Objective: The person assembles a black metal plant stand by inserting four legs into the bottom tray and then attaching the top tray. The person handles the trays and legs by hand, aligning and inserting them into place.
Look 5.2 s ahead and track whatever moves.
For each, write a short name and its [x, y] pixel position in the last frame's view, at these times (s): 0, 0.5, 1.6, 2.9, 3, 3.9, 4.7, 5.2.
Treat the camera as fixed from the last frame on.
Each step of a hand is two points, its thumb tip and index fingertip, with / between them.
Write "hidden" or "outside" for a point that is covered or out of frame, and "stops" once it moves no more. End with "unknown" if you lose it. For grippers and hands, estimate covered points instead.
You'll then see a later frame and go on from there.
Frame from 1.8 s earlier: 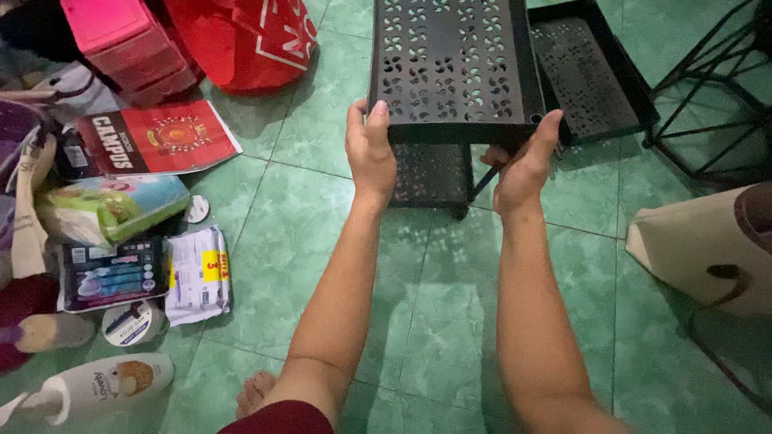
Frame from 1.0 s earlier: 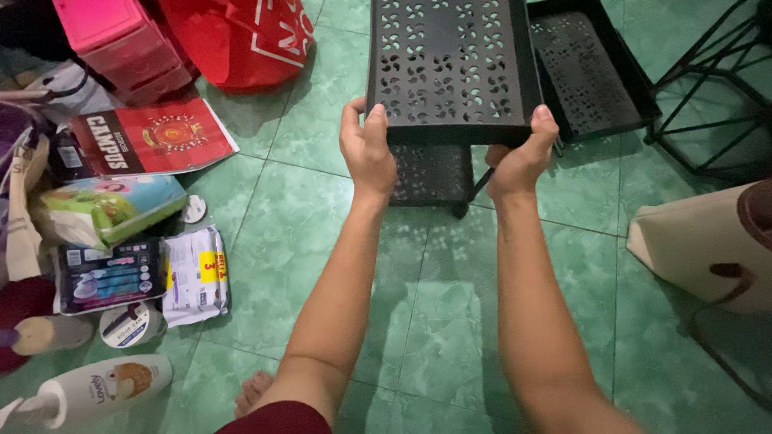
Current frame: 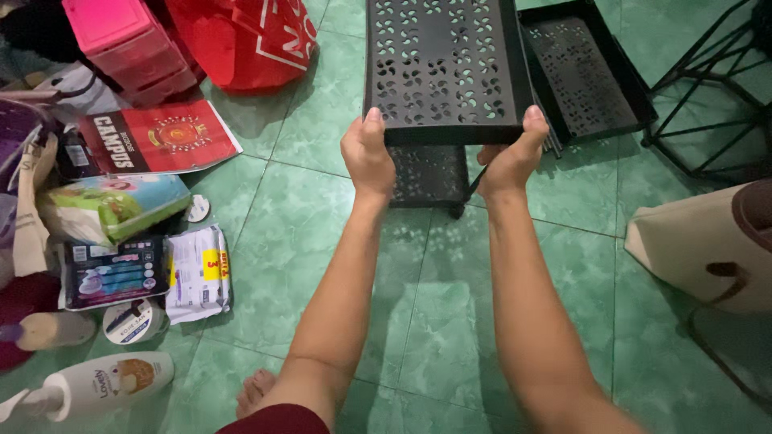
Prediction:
black two-tier perforated stand: [439, 96] [439, 96] [441, 96] [416, 103] [417, 101] [397, 83] [419, 87] [446, 89]
left hand: [371, 113]/[382, 136] [371, 111]/[386, 126] [368, 114]/[386, 141] [304, 120]/[283, 82] [338, 132]/[288, 83] [446, 158]/[352, 72] [370, 134]/[346, 85] [356, 112]/[369, 87]
right hand: [539, 110]/[508, 116] [544, 111]/[511, 106] [547, 110]/[507, 125] [519, 134]/[544, 116] [525, 125]/[564, 90] [436, 163]/[440, 154] [540, 116]/[546, 95] [552, 129]/[504, 122]

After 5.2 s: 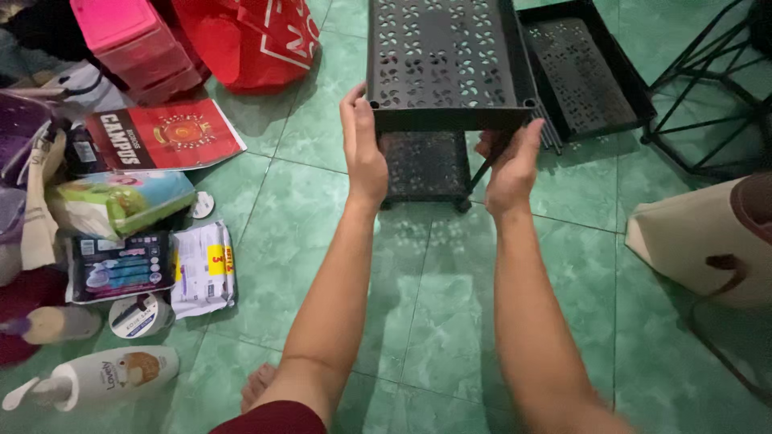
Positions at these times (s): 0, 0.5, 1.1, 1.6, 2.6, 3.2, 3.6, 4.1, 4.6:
left hand: [354, 105]/[367, 83] [371, 99]/[369, 88] [369, 102]/[369, 92] [370, 107]/[380, 127] [371, 110]/[374, 134] [371, 111]/[377, 132] [370, 110]/[376, 133] [374, 111]/[378, 134] [367, 105]/[397, 106]
right hand: [545, 123]/[499, 118] [546, 103]/[499, 112] [542, 105]/[494, 112] [536, 105]/[501, 123] [532, 104]/[506, 110] [531, 104]/[504, 111] [531, 103]/[506, 118] [533, 106]/[508, 115] [542, 101]/[506, 109]

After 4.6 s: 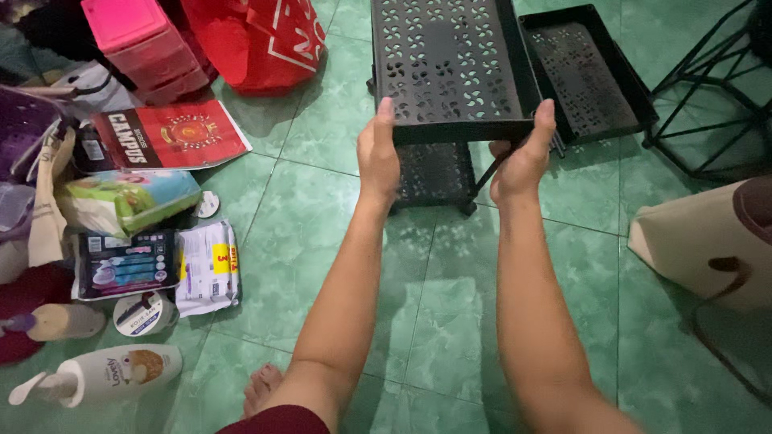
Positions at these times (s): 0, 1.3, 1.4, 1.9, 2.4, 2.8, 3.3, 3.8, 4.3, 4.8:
black two-tier perforated stand: [448, 96] [444, 77] [445, 77] [448, 75] [445, 78] [444, 73] [443, 81] [409, 78] [417, 85] [415, 108]
left hand: [380, 105]/[409, 106] [429, 104]/[451, 126] [433, 108]/[452, 134] [440, 107]/[456, 132] [445, 107]/[457, 133] [437, 126]/[441, 107] [436, 166]/[428, 153] [346, 111]/[311, 96] [385, 128]/[359, 126] [273, 88]/[295, 85]
right hand: [554, 103]/[518, 110] [455, 122]/[418, 121] [452, 123]/[418, 127] [459, 122]/[434, 124] [462, 122]/[437, 129] [487, 124]/[449, 111] [536, 121]/[537, 97] [430, 185]/[426, 163] [497, 154]/[487, 142] [536, 178]/[542, 152]

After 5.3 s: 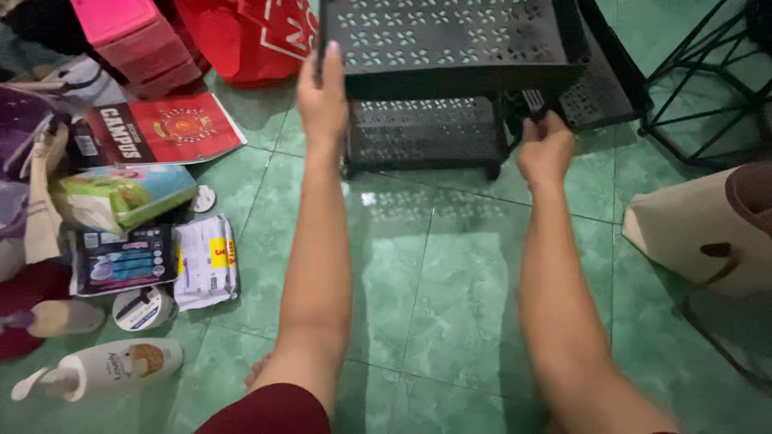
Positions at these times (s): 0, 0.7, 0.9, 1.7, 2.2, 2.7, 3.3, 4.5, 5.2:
black two-tier perforated stand: [439, 70] [411, 76] [423, 74] [412, 85] [410, 84] [408, 81] [406, 80] [407, 80] [390, 82]
left hand: [330, 49]/[336, 42] [307, 39]/[318, 50] [302, 33]/[315, 45] [285, 44]/[307, 58] [277, 48]/[300, 71] [275, 48]/[298, 73] [274, 52]/[301, 80] [273, 55]/[297, 81] [384, 65]/[403, 94]
right hand: [528, 120]/[532, 116] [502, 118]/[497, 121] [505, 128]/[495, 125] [467, 175]/[477, 171] [459, 176]/[470, 170] [461, 182]/[471, 173] [463, 181]/[471, 167] [462, 180]/[472, 172] [459, 177]/[468, 164]

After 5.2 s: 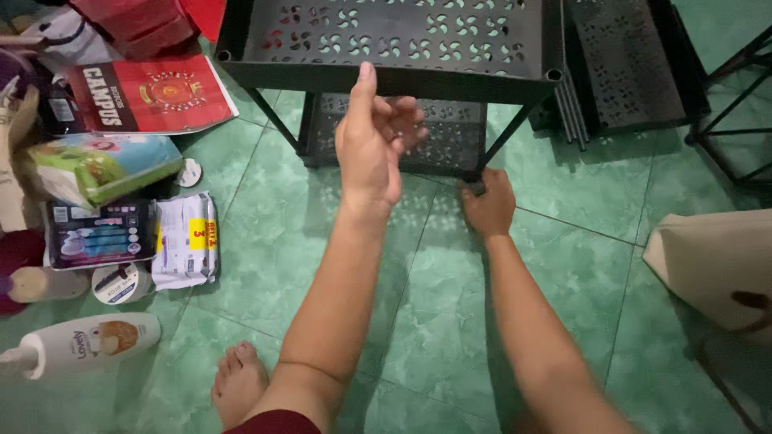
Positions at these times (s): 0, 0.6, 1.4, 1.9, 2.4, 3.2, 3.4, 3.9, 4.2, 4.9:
black two-tier perforated stand: [393, 72] [394, 71] [394, 71] [399, 64] [396, 64] [396, 67] [395, 67] [397, 66] [396, 60] [401, 56]
bundle of black rods: [569, 104] [569, 104] [569, 104] [569, 104] [569, 104] [569, 104] [569, 104] [569, 104] [569, 104] [578, 85]
left hand: [359, 74]/[384, 107] [349, 58]/[381, 49] [358, 64]/[378, 49] [401, 79]/[397, 118] [373, 110]/[389, 20] [368, 100]/[383, 45] [367, 99]/[386, 41] [374, 100]/[385, 46] [376, 101]/[385, 41] [381, 93]/[390, 38]
right hand: [462, 187]/[474, 173] [461, 187]/[472, 174] [461, 186]/[472, 175] [462, 188]/[473, 172] [460, 187]/[470, 171] [459, 187]/[472, 171] [459, 187]/[472, 173] [460, 186]/[473, 170] [496, 168]/[507, 156] [588, 130]/[575, 135]

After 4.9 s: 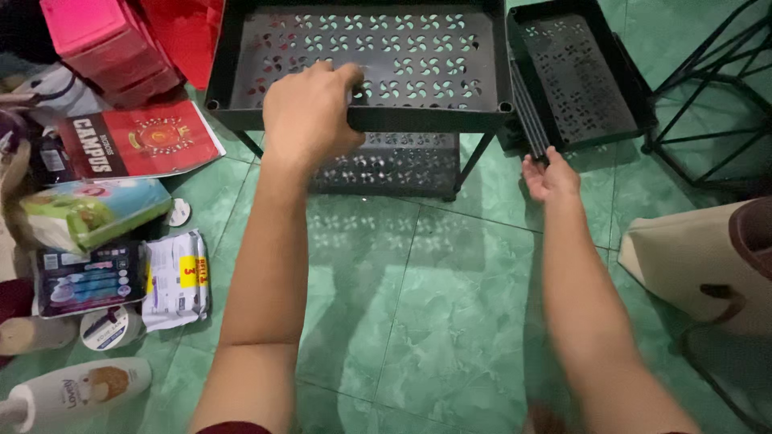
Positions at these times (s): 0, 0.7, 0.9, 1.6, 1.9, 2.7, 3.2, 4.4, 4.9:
black two-tier perforated stand: [367, 96] [365, 95] [368, 96] [367, 96] [364, 97] [364, 97] [365, 96] [359, 95] [367, 119]
bundle of black rods: [527, 111] [528, 110] [528, 112] [529, 109] [526, 107] [522, 108] [522, 108] [571, 73] [496, 85]
left hand: [351, 129]/[356, 82] [354, 136]/[355, 86] [353, 133]/[357, 86] [352, 134]/[357, 87] [351, 132]/[353, 86] [351, 134]/[351, 85] [351, 135]/[350, 89] [350, 137]/[342, 90] [417, 147]/[408, 54]
right hand: [552, 148]/[541, 153] [558, 145]/[538, 145] [559, 144]/[536, 144] [556, 146]/[538, 143] [552, 138]/[533, 145] [530, 121]/[526, 139] [532, 125]/[520, 147] [580, 121]/[559, 135] [528, 129]/[505, 148]

